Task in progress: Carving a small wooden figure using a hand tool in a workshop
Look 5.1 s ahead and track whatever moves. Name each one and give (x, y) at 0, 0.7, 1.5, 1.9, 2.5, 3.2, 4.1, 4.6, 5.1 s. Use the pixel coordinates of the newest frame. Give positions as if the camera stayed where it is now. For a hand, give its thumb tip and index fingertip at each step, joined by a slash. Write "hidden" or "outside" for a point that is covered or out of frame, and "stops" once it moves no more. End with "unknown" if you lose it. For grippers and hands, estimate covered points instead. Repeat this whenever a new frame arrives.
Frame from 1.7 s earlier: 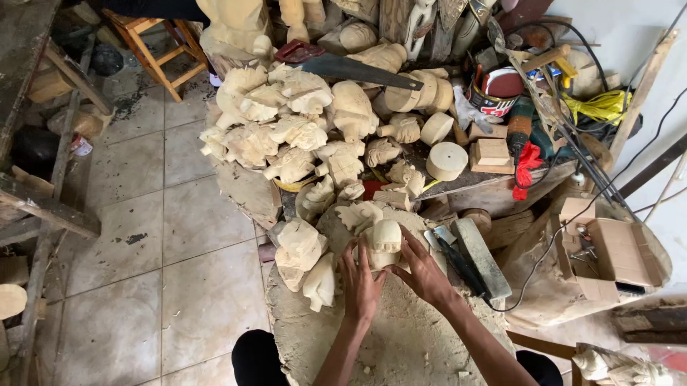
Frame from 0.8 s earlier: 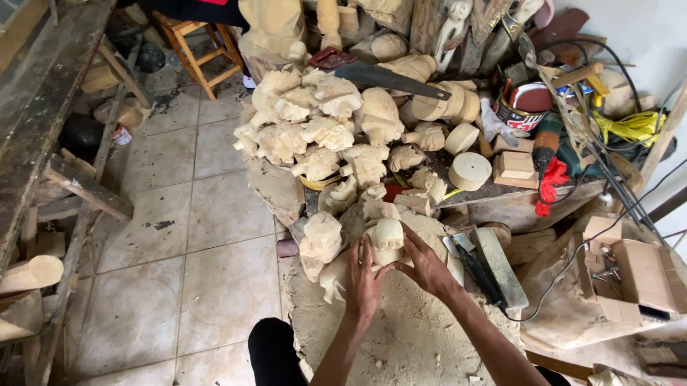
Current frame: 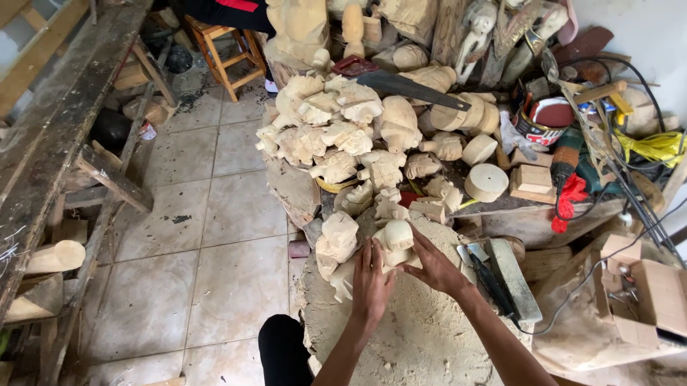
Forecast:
round-headed wooden figure: (396, 242) (401, 239) (409, 235) stops
rough block-headed wooden figure: (337, 238) (334, 232) (339, 234) (338, 233) (360, 210) (467, 205) (467, 254) stops
left hand: (398, 270)/(373, 241) (361, 254)/(321, 236) (355, 257)/(323, 231) (352, 260)/(325, 234) (361, 241)/(341, 208) (458, 239)/(448, 191) (460, 283)/(453, 241) (441, 283)/(434, 245) (398, 261)/(375, 223)
right hand: (399, 270)/(402, 232) (354, 253)/(363, 204) (350, 248)/(364, 227) (356, 238)/(353, 215) (366, 232)/(379, 209) (465, 236)/(482, 216) (469, 282)/(485, 265) (471, 272)/(505, 240) (397, 246)/(403, 208)

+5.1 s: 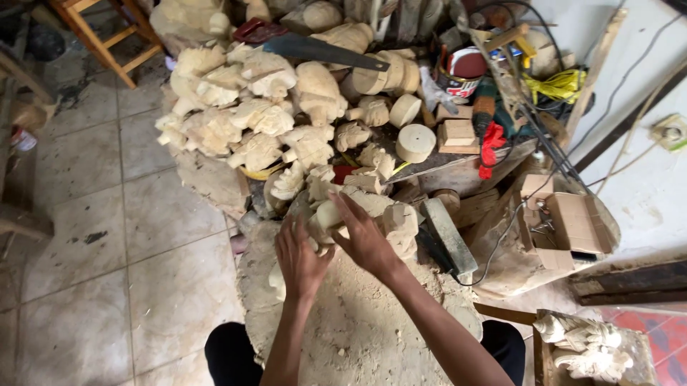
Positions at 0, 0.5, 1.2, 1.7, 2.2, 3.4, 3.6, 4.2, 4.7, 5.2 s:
round-headed wooden figure: (325, 220) (321, 222) (309, 228) (297, 223) (291, 217) (295, 224) stops
rough block-headed wooden figure: (400, 227) (400, 227) (400, 227) (400, 227) (400, 227) (397, 223) (388, 221) (382, 220) (384, 225) (384, 228)
black-handled carving knife: (427, 245) (427, 245) (427, 245) (427, 245) (427, 245) (427, 245) (422, 226) (431, 222) (427, 226) (430, 234)
left hand: (333, 247)/(300, 212) (334, 249)/(307, 220) (321, 253)/(288, 224) (307, 251)/(275, 220) (302, 245)/(269, 214) (400, 245)/(382, 211) (389, 245)/(372, 208) (395, 242)/(371, 207) (399, 243)/(378, 208) (400, 246)/(378, 213)
right hand: (325, 236)/(324, 193) (322, 238)/(317, 208) (319, 250)/(319, 205) (309, 242)/(306, 199) (307, 238)/(304, 201) (425, 247)/(427, 228) (426, 244)/(430, 224) (431, 246)/(431, 213) (434, 258)/(437, 220) (439, 273)/(443, 221)

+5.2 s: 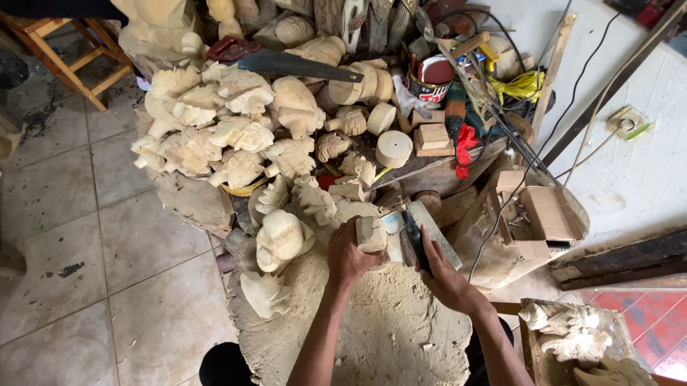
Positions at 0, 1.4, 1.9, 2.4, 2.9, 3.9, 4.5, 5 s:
black-handled carving knife: (413, 237) (399, 222) (402, 219) (405, 227) (407, 228) (402, 235) (403, 229) (408, 230)
right hand: (426, 273)/(425, 223) (415, 240)/(401, 223) (418, 238)/(403, 222) (411, 241)/(395, 224) (412, 242)/(398, 226) (407, 251)/(401, 234) stops

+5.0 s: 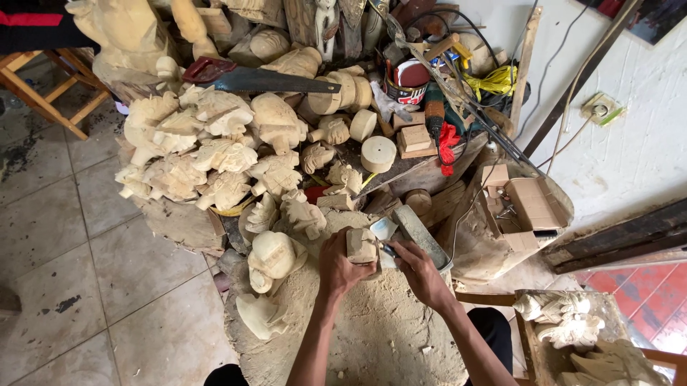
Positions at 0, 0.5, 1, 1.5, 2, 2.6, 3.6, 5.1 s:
rough block-headed wooden figure: (361, 246) (360, 243) (358, 242) (354, 242) (357, 239) (354, 237) (354, 233) (358, 239)
left hand: (373, 264)/(354, 233) (370, 261)/(354, 221) (363, 262)/(350, 222) (365, 255)/(342, 226) (359, 257)/(347, 225) (367, 258)/(339, 221) (366, 249)/(347, 214) (375, 252)/(356, 222)

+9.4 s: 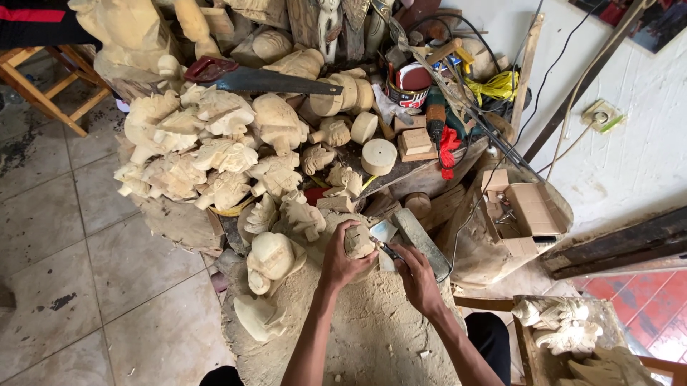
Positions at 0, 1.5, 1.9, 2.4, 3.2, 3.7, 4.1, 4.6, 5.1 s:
left hand: (376, 256)/(357, 223) (376, 256)/(357, 225) (377, 257)/(357, 225) (377, 258)/(358, 224) (373, 257)/(358, 225) (374, 258)/(357, 225) (374, 258)/(357, 224) (375, 256)/(358, 225) (361, 257)/(350, 213)

